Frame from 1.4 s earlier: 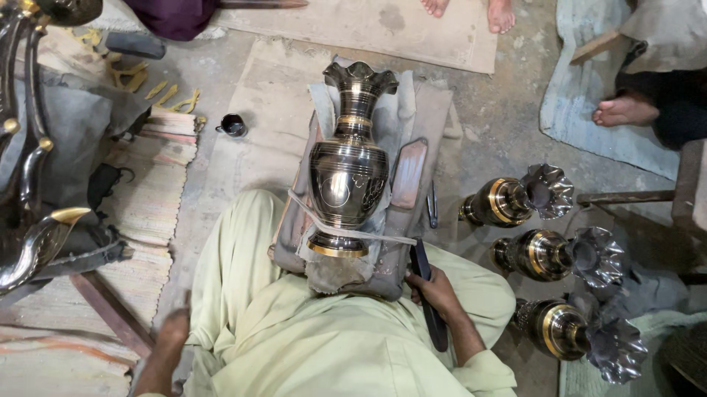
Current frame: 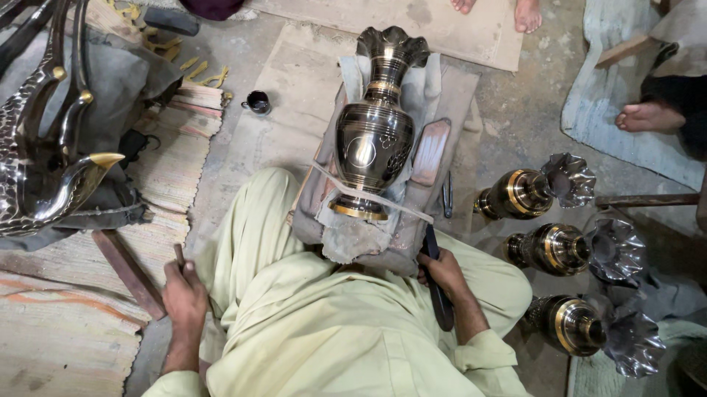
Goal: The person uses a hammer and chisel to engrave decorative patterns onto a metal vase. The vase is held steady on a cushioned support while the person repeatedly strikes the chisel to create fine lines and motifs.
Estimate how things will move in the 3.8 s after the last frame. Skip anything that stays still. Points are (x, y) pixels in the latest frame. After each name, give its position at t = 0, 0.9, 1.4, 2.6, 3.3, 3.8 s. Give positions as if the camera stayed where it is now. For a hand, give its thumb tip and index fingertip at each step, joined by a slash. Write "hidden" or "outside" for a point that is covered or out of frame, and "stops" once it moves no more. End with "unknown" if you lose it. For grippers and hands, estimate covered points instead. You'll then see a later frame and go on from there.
dark wooden mallet stick: (437, 278) (458, 259) (432, 239) (509, 157) (509, 139) (492, 112)
small wooden-handled chisel: (180, 259) (326, 230) (302, 169) (379, 172) (337, 135) hidden
left hand: (190, 257)/(185, 259) (319, 226)/(334, 200) (301, 185)/(306, 172) (361, 177)/(376, 165) (358, 156)/(348, 138) (368, 165)/(357, 157)
right hand: (415, 252)/(417, 258) (443, 244)/(444, 245) (415, 242)/(414, 232) (503, 165)/(479, 124) (504, 157)/(485, 115) (469, 112)/(438, 91)

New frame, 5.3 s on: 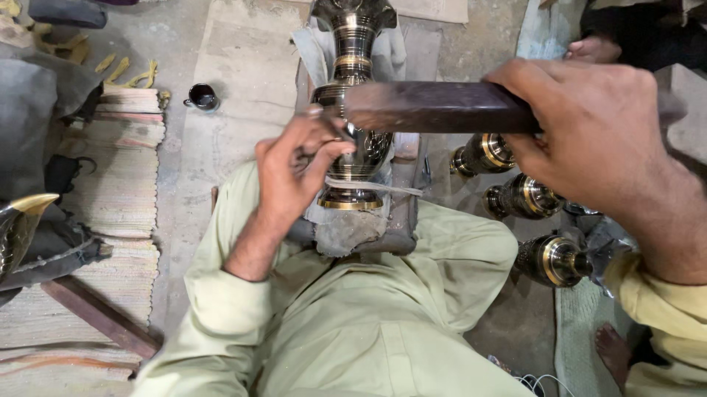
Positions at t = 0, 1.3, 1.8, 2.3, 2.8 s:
dark wooden mallet stick: (514, 107) (517, 80) (503, 83) (488, 123) (545, 149)
small wooden-handled chisel: (328, 120) (337, 141) (317, 130) (295, 117) (401, 144)
left hand: (342, 141)/(332, 123) (336, 153)/(340, 145) (349, 157)/(335, 152) (323, 142)/(311, 129) (375, 155)/(397, 135)
right hand: (512, 129)/(499, 91) (494, 89)/(460, 51) (433, 75)/(419, 53) (484, 143)/(475, 109) (509, 161)/(533, 133)

